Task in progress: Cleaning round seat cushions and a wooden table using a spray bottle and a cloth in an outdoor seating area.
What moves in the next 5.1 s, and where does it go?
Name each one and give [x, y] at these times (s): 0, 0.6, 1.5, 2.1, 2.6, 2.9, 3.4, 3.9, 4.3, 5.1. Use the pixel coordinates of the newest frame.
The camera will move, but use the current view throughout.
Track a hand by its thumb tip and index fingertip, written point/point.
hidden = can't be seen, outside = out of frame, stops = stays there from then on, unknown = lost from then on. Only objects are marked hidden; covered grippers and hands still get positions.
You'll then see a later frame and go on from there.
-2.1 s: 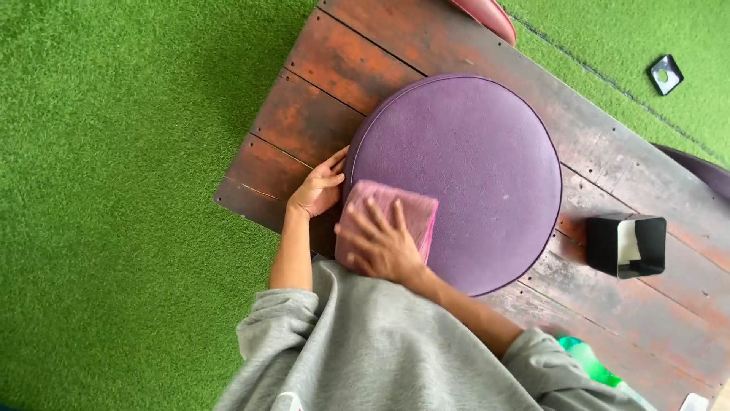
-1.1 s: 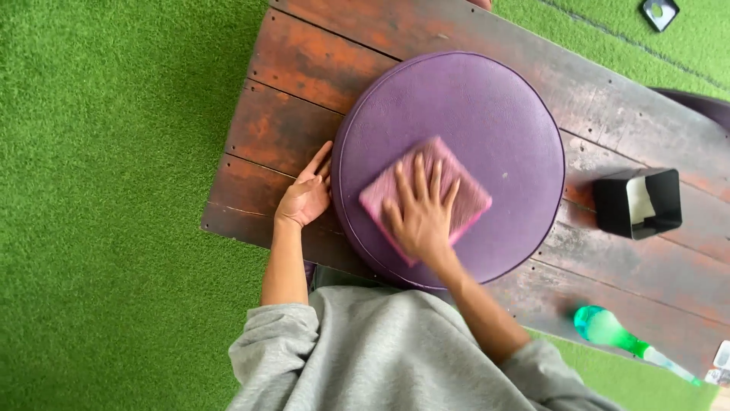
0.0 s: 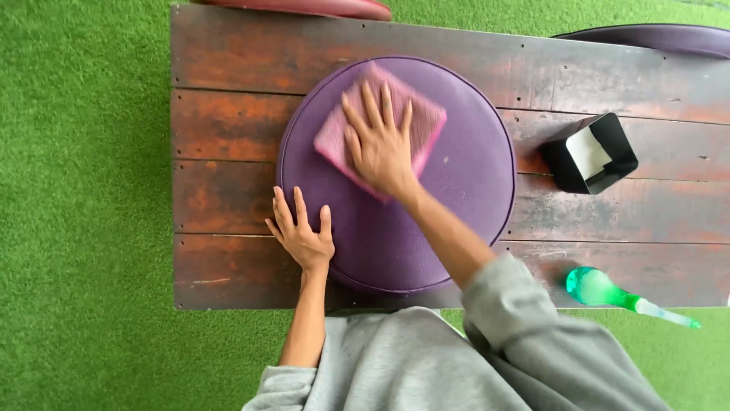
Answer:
purple round cushion: [396, 175] [401, 166] [399, 160] [399, 158] [381, 140] [385, 142] [389, 148] [390, 144] [391, 152] [389, 155]
pink folded cloth: [380, 131] [414, 118] [481, 111] [484, 222] [486, 100] [471, 176] [463, 201] [396, 245] [453, 204] [454, 211]
left hand: [325, 204]/[296, 186] [328, 204]/[298, 184] [326, 200]/[300, 182] [326, 197]/[300, 179] [318, 191]/[290, 178] [315, 192]/[288, 179] [325, 206]/[295, 193] [324, 205]/[293, 194] [327, 208]/[296, 196] [327, 210]/[296, 198]
right hand: [346, 130]/[343, 98] [379, 105]/[384, 74] [459, 88]/[479, 60] [467, 212]/[491, 187] [471, 71]/[487, 49] [444, 167]/[465, 139] [432, 201]/[440, 172] [361, 262]/[361, 230] [414, 208]/[425, 173] [454, 176]/[469, 160]

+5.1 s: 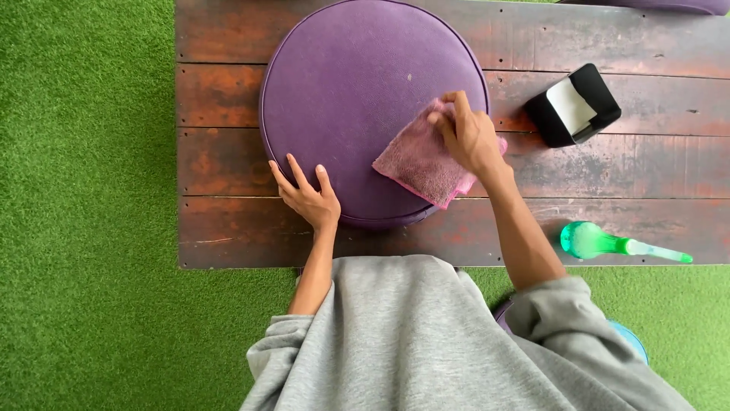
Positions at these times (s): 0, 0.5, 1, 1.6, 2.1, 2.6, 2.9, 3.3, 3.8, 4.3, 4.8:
purple round cushion: [374, 112] [375, 114] [375, 110] [375, 103] [381, 98] [369, 89] [376, 92] [369, 90] [373, 90] [378, 99] [383, 107]
pink folded cloth: [435, 156] [430, 171] [405, 183] [463, 130] [317, 156] [443, 49] [307, 117] [403, 19] [294, 102] [369, 37] [391, 42]
left hand: [318, 167]/[289, 154] [307, 175]/[290, 156] [295, 175]/[275, 152] [298, 174]/[277, 151] [306, 182]/[287, 160] [303, 171]/[277, 153] [306, 179]/[279, 157] [303, 172]/[278, 154] stops
right hand: [432, 121]/[445, 106] [416, 150]/[443, 119] [359, 190]/[365, 154] [435, 115]/[438, 85] [279, 164]/[266, 137] [411, 27]/[425, 0] [273, 121]/[262, 92] outside [254, 102]/[240, 80] [331, 20]/outside [360, 30]/[365, 12]

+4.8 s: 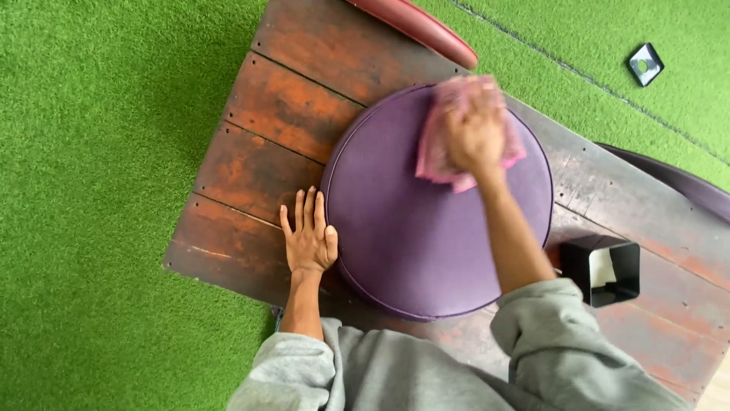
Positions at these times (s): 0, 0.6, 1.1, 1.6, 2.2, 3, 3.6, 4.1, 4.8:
purple round cushion: [437, 201] [434, 210] [437, 215] [431, 207] [435, 208] [452, 232] [405, 183] [368, 177] [368, 177]
pink folded cloth: [468, 131] [365, 232] [431, 327] [491, 346] [478, 331] [486, 338] [486, 338] [488, 338] [476, 328]
left hand: [330, 228]/[320, 193] [327, 233]/[317, 197] [325, 236]/[316, 201] [348, 229]/[314, 204] [347, 246]/[309, 222] [383, 287]/[379, 266] [352, 300]/[380, 260] [438, 327]/[444, 320] [442, 325]/[438, 317]
right hand: [448, 113]/[459, 94] [324, 239]/[322, 204] [424, 326]/[415, 300] [540, 388]/[508, 348] [510, 361]/[533, 365] [490, 386]/[502, 380] [482, 372]/[501, 377] [446, 331]/[450, 340] [486, 360]/[504, 370]

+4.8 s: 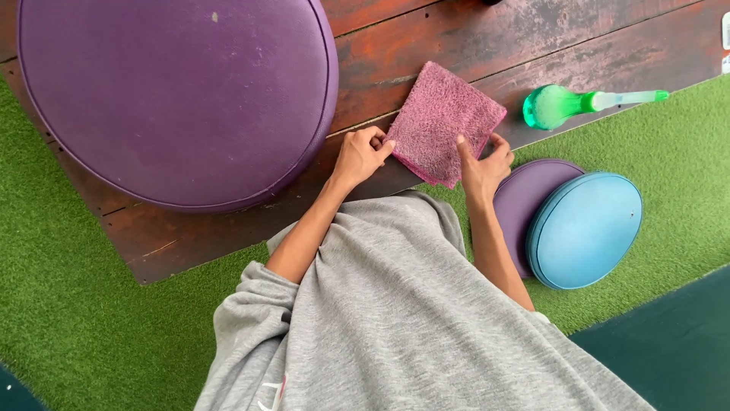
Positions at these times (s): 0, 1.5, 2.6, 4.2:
purple round cushion: [178, 66] [185, 91] [0, 191] hidden
pink folded cloth: [445, 123] [439, 107] [439, 107] [372, 142]
left hand: [393, 145]/[388, 142] [204, 202]/[188, 212] [181, 195]/[157, 186] [390, 147]/[389, 145]
right hand: [459, 140]/[488, 136] [283, 97]/[313, 64] outside [499, 239]/[485, 241]

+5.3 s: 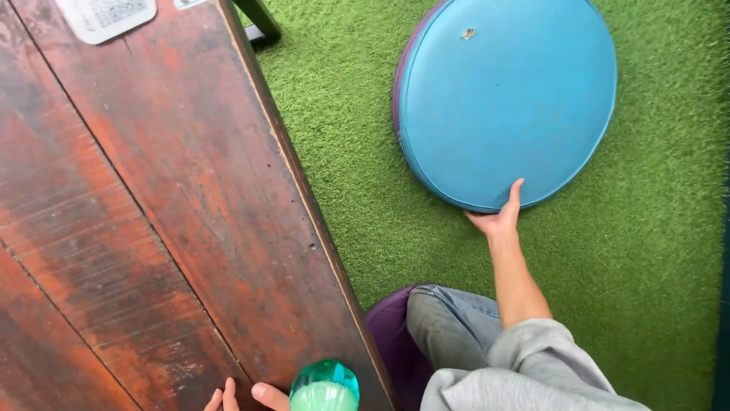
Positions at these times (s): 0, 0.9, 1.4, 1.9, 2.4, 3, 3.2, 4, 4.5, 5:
blue round cushion: [508, 97] [386, 131] [663, 98] hidden outside outside outside outside outside outside
green spray bottle: [324, 390] [324, 390] [324, 390] [324, 390] [324, 390] [324, 390] [321, 360] outside outside outside
left hand: [253, 384]/[228, 382] [253, 395]/[231, 384] outside outside outside outside outside outside outside outside
right hand: [519, 174]/[498, 191] [407, 216]/[404, 213] [628, 160]/[689, 150] unknown

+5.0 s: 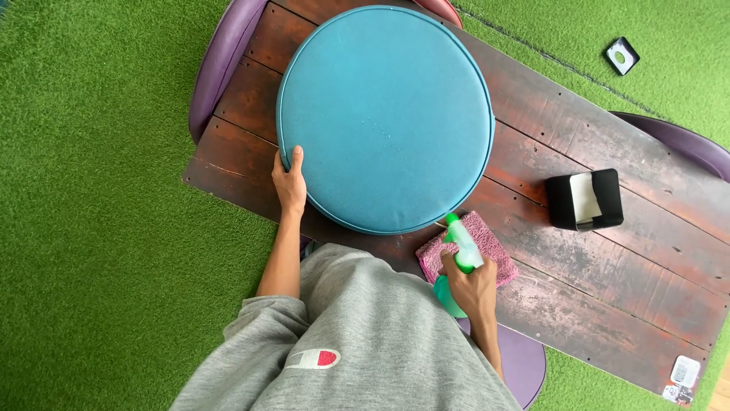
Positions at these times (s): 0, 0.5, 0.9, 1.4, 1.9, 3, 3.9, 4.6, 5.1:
pink folded cloth: [468, 255] [468, 255] [468, 255] [468, 255] [468, 255] [470, 259] [428, 163] [404, 181] [337, 170]
green spray bottle: [460, 269] [469, 263] [451, 276] [486, 278] [578, 291] [579, 306] stops
left hand: [302, 144]/[292, 143] [302, 144]/[291, 143] [302, 144]/[292, 143] [303, 144]/[293, 143] [305, 141]/[293, 140] [298, 143]/[295, 141] [301, 136]/[274, 121] [283, 143]/[279, 141] [280, 151]/[281, 143]
right hand: [438, 256]/[439, 275] [458, 246]/[453, 264] [434, 268]/[437, 281] [469, 267]/[468, 280] [596, 267]/[590, 275] [498, 262]/[493, 267] [412, 163]/[430, 142] [365, 173]/[387, 140] [295, 158]/[303, 126]

